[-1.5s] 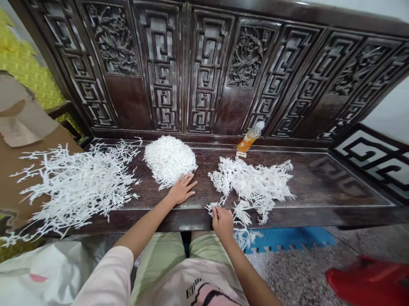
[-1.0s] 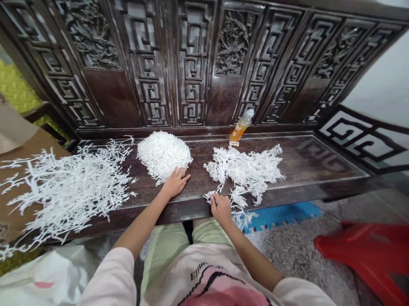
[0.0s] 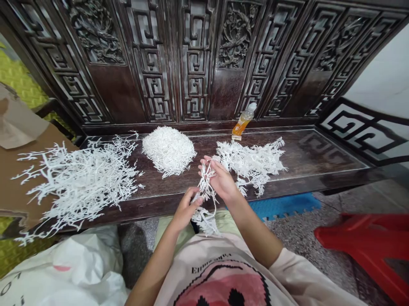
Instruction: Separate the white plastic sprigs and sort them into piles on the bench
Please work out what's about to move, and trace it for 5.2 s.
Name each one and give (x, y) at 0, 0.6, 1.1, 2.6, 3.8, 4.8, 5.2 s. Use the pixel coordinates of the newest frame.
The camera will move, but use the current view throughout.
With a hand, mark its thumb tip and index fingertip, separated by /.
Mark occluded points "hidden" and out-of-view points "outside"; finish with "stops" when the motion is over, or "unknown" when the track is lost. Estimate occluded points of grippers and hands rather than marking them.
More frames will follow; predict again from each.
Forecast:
white plastic branch with sprigs: (206, 200) (200, 198) (200, 195) stops
left hand: (200, 196)/(200, 190) (193, 175)/(193, 176) (189, 176)/(188, 179) (191, 178)/(191, 179) (181, 175)/(183, 173) (181, 177)/(183, 178) (191, 179)/(191, 178)
right hand: (211, 162)/(205, 158) (198, 170)/(194, 170) (192, 176)/(193, 180) (194, 175)/(194, 179) (196, 171)/(199, 178) (197, 171)/(197, 175) (193, 175)/(194, 179)

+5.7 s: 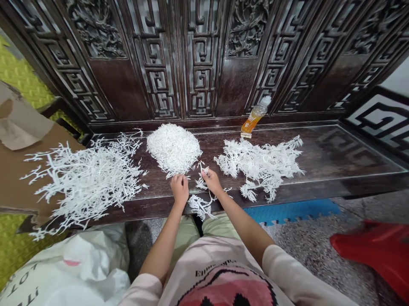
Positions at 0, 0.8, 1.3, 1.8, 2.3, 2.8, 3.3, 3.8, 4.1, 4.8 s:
left hand: (185, 178)/(187, 179) (192, 180)/(193, 184) (182, 175)/(182, 173) (196, 180)/(194, 174) (192, 179)/(193, 175) (193, 181)/(194, 180) (190, 180)/(191, 180) (192, 181)/(194, 177) (193, 181)/(193, 180) (193, 181)/(193, 182)
right hand: (203, 171)/(202, 175) (197, 175)/(198, 180) (198, 175)/(198, 179) (199, 180)/(195, 181) (196, 177)/(193, 180) (202, 173)/(198, 177) (196, 178)/(196, 180) (198, 175)/(196, 179) (200, 173)/(198, 178) (196, 175)/(203, 183)

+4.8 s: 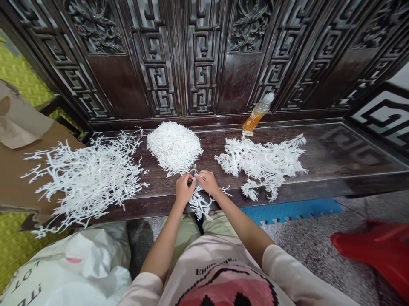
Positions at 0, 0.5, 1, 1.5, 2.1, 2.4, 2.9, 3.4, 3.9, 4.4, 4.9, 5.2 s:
left hand: (194, 180)/(193, 181) (192, 180)/(192, 185) (178, 176)/(180, 176) (193, 179)/(193, 175) (192, 180)/(194, 179) (189, 179)/(191, 178) (187, 178)/(189, 178) (187, 178)/(184, 171) (190, 178)/(191, 178) (189, 178)/(190, 181) (176, 177)/(179, 179) (191, 177)/(190, 175)
right hand: (196, 174)/(204, 182) (199, 174)/(207, 179) (201, 172)/(209, 178) (197, 175)/(205, 180) (198, 173)/(205, 179) (197, 175)/(199, 167) (193, 178)/(189, 176) (192, 179)/(192, 179) (193, 178)/(193, 178) (193, 178)/(192, 180) (196, 174)/(196, 179) (196, 178)/(196, 182)

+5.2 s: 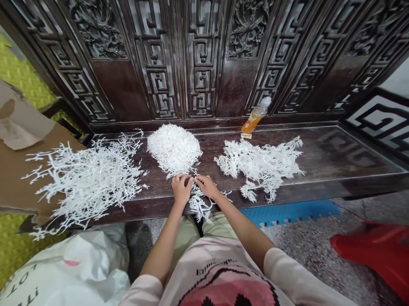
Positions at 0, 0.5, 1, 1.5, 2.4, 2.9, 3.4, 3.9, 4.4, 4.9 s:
left hand: (191, 179)/(190, 176) (193, 182)/(193, 183) (194, 180)/(194, 180) (192, 180)/(193, 183) (193, 181)/(193, 182) (192, 181)/(193, 183) (177, 178)/(179, 178) (194, 182)/(193, 178) stops

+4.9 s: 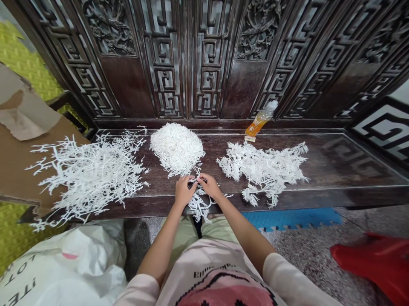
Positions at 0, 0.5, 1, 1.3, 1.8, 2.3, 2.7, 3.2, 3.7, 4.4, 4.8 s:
left hand: (195, 182)/(195, 179) (195, 181)/(195, 179) (194, 180)/(194, 181) (194, 181)/(193, 181) (194, 182)/(193, 184) (192, 181)/(194, 184) (186, 182)/(188, 185) (181, 176)/(181, 176) (194, 181)/(193, 183) (193, 182)/(194, 187) (192, 183)/(193, 188)

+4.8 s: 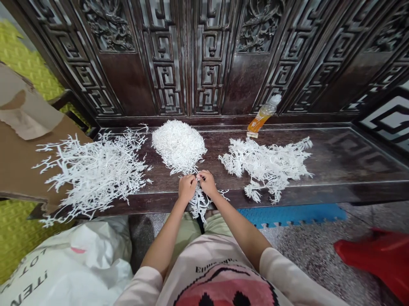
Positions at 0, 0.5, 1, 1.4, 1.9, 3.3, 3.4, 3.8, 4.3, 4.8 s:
white plastic branch with sprigs: (201, 200) (201, 197) (202, 198) (202, 199) (202, 199) (207, 195) stops
left hand: (193, 180)/(195, 185) (183, 175)/(182, 171) (199, 181)/(198, 181) (197, 180)/(197, 183) (198, 180)/(198, 183) (181, 175)/(179, 172) (182, 175)/(178, 170) (202, 183)/(200, 181) (199, 181)/(198, 184) (196, 180)/(197, 182)
right hand: (199, 176)/(198, 180) (203, 173)/(202, 178) (203, 173)/(201, 177) (202, 174)/(202, 178) (200, 174)/(199, 177) (210, 171)/(207, 173) (210, 170)/(206, 173) (207, 172)/(205, 175) (204, 176)/(203, 178) (203, 180)/(203, 178)

